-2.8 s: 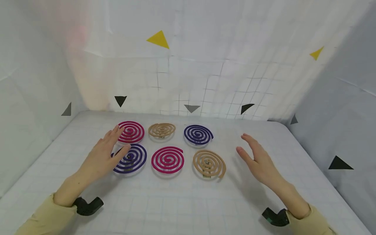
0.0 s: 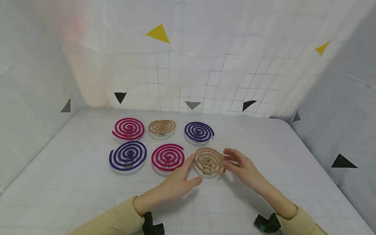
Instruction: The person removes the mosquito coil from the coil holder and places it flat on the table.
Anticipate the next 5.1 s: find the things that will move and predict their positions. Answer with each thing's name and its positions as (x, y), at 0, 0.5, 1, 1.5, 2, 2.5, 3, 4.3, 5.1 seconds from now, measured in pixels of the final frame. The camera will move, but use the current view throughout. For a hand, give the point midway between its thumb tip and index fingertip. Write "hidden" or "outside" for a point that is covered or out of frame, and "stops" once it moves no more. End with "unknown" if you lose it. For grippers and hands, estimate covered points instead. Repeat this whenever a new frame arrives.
tan mosquito coil: (210, 161) (210, 161) (210, 160) (211, 159) (211, 159) (213, 158) (220, 142) (239, 123) (240, 127)
right hand: (227, 156) (227, 157) (227, 157) (228, 156) (228, 156) (230, 155) (238, 141) (258, 119) (258, 121)

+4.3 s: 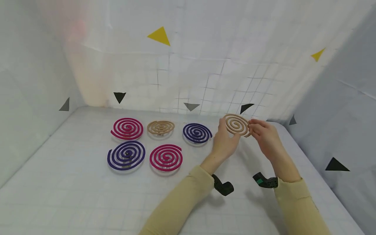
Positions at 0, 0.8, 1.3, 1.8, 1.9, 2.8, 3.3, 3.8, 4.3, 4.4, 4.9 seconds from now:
tan mosquito coil: (237, 125) (237, 129) (238, 134) (237, 138) (237, 139) (236, 138) (236, 141) (235, 139) (231, 133) (231, 132) (230, 129)
left hand: (235, 125) (236, 131) (239, 135) (239, 137) (238, 136) (238, 137) (242, 141) (241, 142) (236, 134) (236, 132) (235, 128)
right hand: (255, 122) (255, 124) (255, 127) (254, 131) (254, 132) (253, 132) (253, 133) (253, 134) (248, 131) stops

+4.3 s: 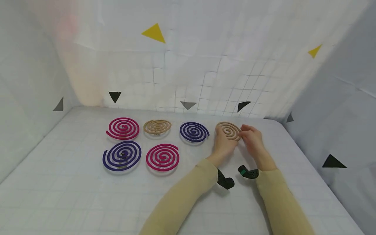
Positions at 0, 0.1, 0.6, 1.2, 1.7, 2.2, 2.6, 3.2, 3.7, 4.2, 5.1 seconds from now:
left hand: (233, 133) (233, 131) (232, 127) (231, 126) (232, 127) (229, 128) (211, 130) (190, 131) (187, 132) (187, 133) (190, 134)
right hand: (245, 129) (245, 129) (244, 128) (243, 128) (243, 128) (241, 124) (231, 126) (221, 128) (219, 131) (216, 136) (212, 137)

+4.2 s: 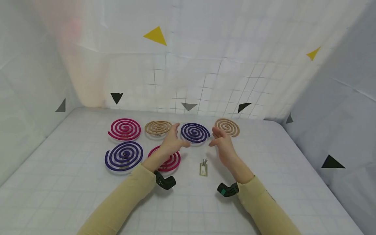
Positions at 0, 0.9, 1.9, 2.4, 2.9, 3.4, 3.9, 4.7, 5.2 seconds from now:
purple mosquito coil: (194, 133) (194, 132) (194, 131) (194, 130) (194, 130) (196, 130) (204, 131) (218, 133) (225, 135)
left hand: (188, 133) (190, 135) (190, 134) (190, 134) (190, 134) (192, 134) (200, 136) (214, 138) (222, 140)
right hand: (216, 136) (212, 138) (212, 137) (213, 136) (213, 135) (215, 136) (223, 137) (239, 139) (247, 141)

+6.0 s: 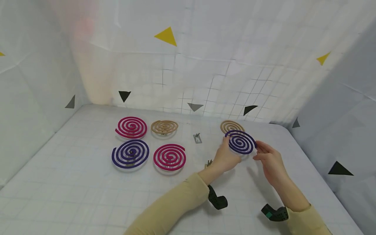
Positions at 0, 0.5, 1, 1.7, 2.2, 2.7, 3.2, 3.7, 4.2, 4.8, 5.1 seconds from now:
purple mosquito coil: (240, 142) (240, 145) (241, 149) stops
left hand: (237, 147) (238, 151) (238, 154) (238, 153) (239, 150) (238, 151) (239, 152) (239, 152) (239, 151) (240, 150) (228, 148)

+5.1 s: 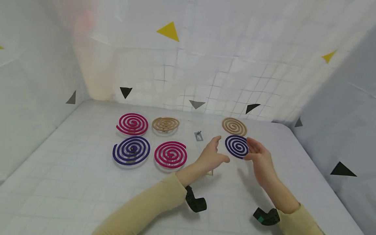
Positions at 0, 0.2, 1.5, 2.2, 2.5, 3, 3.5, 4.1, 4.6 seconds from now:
left hand: (230, 147) (223, 145) (168, 150) (168, 154) stops
right hand: (251, 147) (245, 146) (199, 146) (194, 152) (191, 157) (189, 158) stops

